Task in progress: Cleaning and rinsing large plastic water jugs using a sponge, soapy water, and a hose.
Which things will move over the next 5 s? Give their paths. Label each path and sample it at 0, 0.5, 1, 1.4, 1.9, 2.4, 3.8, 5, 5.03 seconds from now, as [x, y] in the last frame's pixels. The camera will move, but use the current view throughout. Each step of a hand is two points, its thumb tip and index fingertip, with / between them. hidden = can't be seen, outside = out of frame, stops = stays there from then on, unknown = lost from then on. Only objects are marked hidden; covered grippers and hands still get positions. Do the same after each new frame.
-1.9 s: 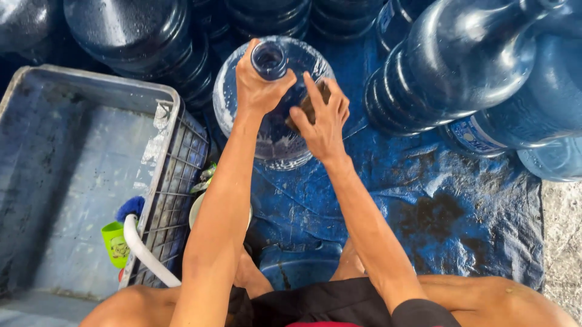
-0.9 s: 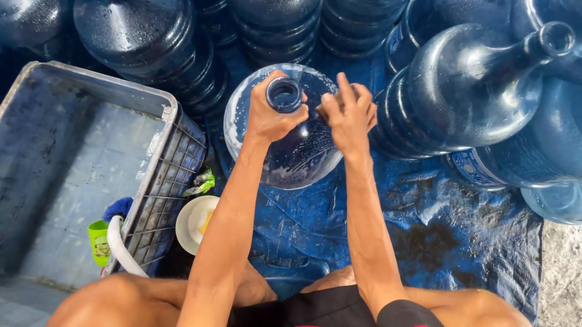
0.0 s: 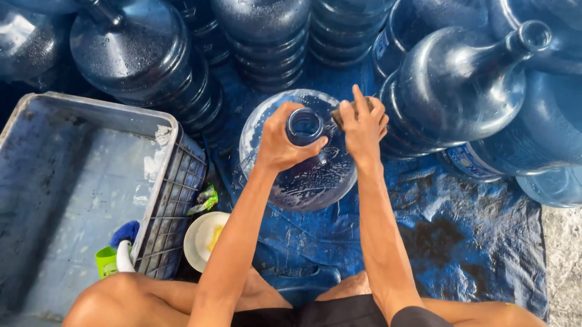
small hand scrub brush: [345, 116] [348, 125] [342, 132] [341, 135] [352, 133] [332, 110] [340, 155] [334, 173] [345, 165]
left hand: [323, 140]/[307, 115] [325, 133]/[305, 112] [327, 136]/[306, 115] [326, 136]/[305, 113] [329, 138]/[306, 114] [327, 142]/[297, 103] [326, 142]/[300, 118] [322, 145]/[296, 120] [322, 146]/[296, 120]
right hand: [336, 108]/[348, 89] [345, 121]/[353, 100] [339, 126]/[349, 104] [335, 134]/[343, 112] [343, 125]/[351, 107] [319, 104]/[322, 93] [343, 147]/[351, 127] [335, 161]/[345, 141] [343, 155]/[354, 138]

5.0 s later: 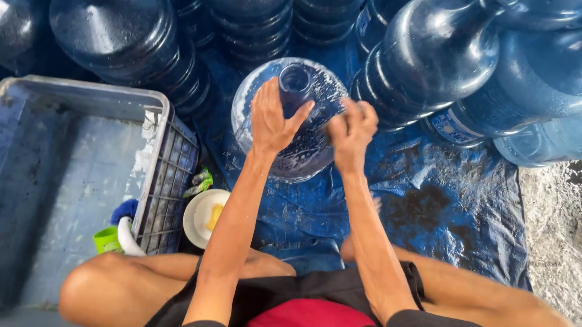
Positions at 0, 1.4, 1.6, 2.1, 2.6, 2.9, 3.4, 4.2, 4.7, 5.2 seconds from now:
large blue plastic water jug: [291, 121] [287, 107] [277, 118] [296, 116] [321, 99] [298, 99] [267, 88] [298, 85] [269, 82] [267, 98]
small hand scrub brush: [335, 130] [345, 132] [347, 145] [425, 115] [338, 81] [281, 85] [220, 77] [264, 79] [294, 80] [298, 7]
left hand: [313, 104]/[286, 81] [299, 83]/[287, 69] [248, 91]/[229, 85] [149, 154]/[150, 143] [228, 170]/[240, 159] [249, 176]/[267, 166] [232, 97]/[202, 49] [236, 210]/[221, 210] [285, 98]/[291, 62] [305, 36]/[306, 6]
right hand: [333, 120]/[342, 103] [358, 116]/[347, 113] [355, 132]/[350, 134] [426, 92]/[412, 72] [332, 83]/[314, 34] [271, 82]/[258, 51] [225, 46]/[209, 33] [346, 74]/[372, 46] [325, 71]/[342, 41] [315, 95]/[333, 52]

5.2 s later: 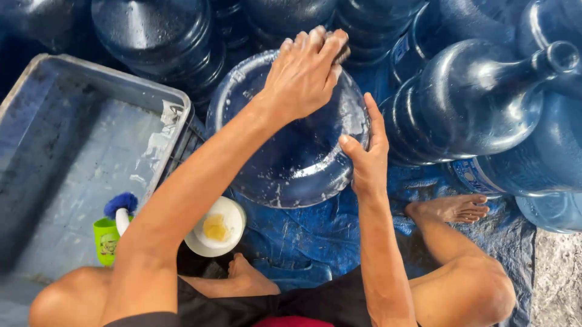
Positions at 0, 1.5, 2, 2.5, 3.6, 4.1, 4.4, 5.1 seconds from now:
large blue plastic water jug: [289, 132] [302, 116] [312, 124] [306, 133] [297, 119] [314, 111] [303, 117] [307, 105]
small hand scrub brush: [338, 53] [277, 136] [236, 99] hidden [338, 132] [228, 82] [228, 124] [247, 119]
left hand: [340, 80]/[347, 53] [272, 156]/[286, 107] [253, 114]/[231, 72] [285, 68]/[266, 41] [327, 140]/[328, 98] [251, 97]/[227, 66] [261, 123]/[218, 87] [269, 127]/[227, 86]
right hand: [339, 140]/[364, 97] [361, 117]/[378, 81] [374, 127]/[380, 87] [362, 138]/[372, 96] [365, 125]/[375, 91] [378, 123]/[390, 92] [352, 129]/[383, 104] [357, 110]/[373, 75]

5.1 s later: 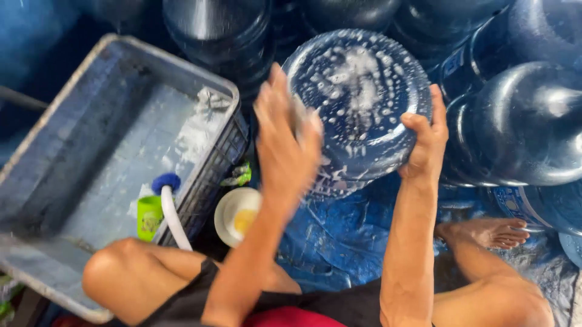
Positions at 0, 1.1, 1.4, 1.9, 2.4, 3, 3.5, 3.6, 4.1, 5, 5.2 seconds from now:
large blue plastic water jug: [353, 112] [324, 140] [339, 135] [338, 126] [334, 118] [344, 118] [344, 117] [345, 120] [342, 117] [348, 120] [344, 125]
small hand scrub brush: [298, 118] [350, 50] [327, 81] [291, 130] [304, 150] [265, 100] [312, 165] [272, 111] [265, 107] [324, 160] [285, 77]
left hand: [317, 129]/[285, 84] [365, 69]/[362, 29] [340, 94]/[334, 53] [305, 143]/[289, 96] [313, 146]/[290, 97] [292, 109]/[256, 65] [320, 145]/[284, 103] [300, 115]/[265, 82] [289, 117]/[258, 72] [329, 148]/[306, 99] [305, 85]/[279, 52]
right hand: [406, 122]/[426, 90] [376, 159]/[402, 115] [390, 157]/[414, 118] [390, 160]/[416, 140] [399, 127]/[412, 91] [402, 114]/[417, 82] [397, 122]/[427, 94] [397, 125]/[428, 98] [398, 115]/[419, 87] [405, 135]/[432, 102] [397, 146]/[428, 109]

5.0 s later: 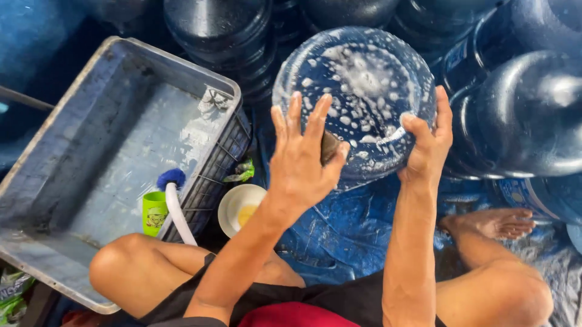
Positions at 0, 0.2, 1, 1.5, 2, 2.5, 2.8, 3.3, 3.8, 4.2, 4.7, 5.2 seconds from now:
large blue plastic water jug: [353, 109] [348, 114] [352, 108] [351, 107] [353, 107] [351, 104] [340, 106] [334, 87] [322, 100] [334, 93] [327, 94] [313, 89]
small hand scrub brush: [328, 148] [290, 64] hidden hidden [304, 110] [282, 99] [260, 106] [271, 144] hidden hidden hidden hidden
green plastic cup: [156, 213] [156, 213] [156, 213] [156, 213] [156, 213] [156, 213] [156, 213] [156, 213] [156, 213] [149, 202] [132, 159] [201, 47]
left hand: [334, 136]/[311, 86] [310, 72]/[284, 38] [345, 66]/[346, 35] [331, 111]/[324, 65] [309, 124]/[316, 80] [299, 112]/[276, 69] [273, 107]/[249, 75] [264, 135]/[254, 127] [138, 169]/[127, 179] [150, 183]/[148, 195] [135, 161]/[141, 153] [210, 61]/[179, 25]
right hand: [410, 125]/[438, 91] [402, 135]/[433, 99] [404, 131]/[434, 96] [409, 121]/[436, 92] [416, 117]/[436, 93] [406, 118]/[422, 86] [399, 120]/[412, 88] [387, 107]/[422, 93] [321, 88]/[343, 52] [336, 74]/[352, 46] [313, 88]/[306, 64] [287, 76]/[287, 52]

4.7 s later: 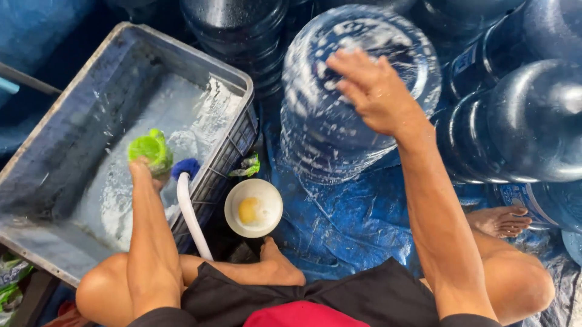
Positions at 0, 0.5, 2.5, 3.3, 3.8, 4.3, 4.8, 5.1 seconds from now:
large blue plastic water jug: [353, 94] [336, 88] [336, 88] [333, 88] [323, 86] [351, 83] [335, 86] [319, 87]
green plastic cup: [150, 153] [238, 39] hidden [162, 90] [298, 40] [148, 132] [190, 63] hidden
left hand: [143, 155]/[150, 147] [229, 56]/[200, 17] unknown
right hand: [339, 86]/[332, 62] [312, 73]/[311, 50] [307, 49]/[317, 31] [298, 74]/[320, 30] [306, 60]/[309, 56] [306, 46]/[324, 7] [281, 49]/[292, 16] [284, 57]/[282, 42]

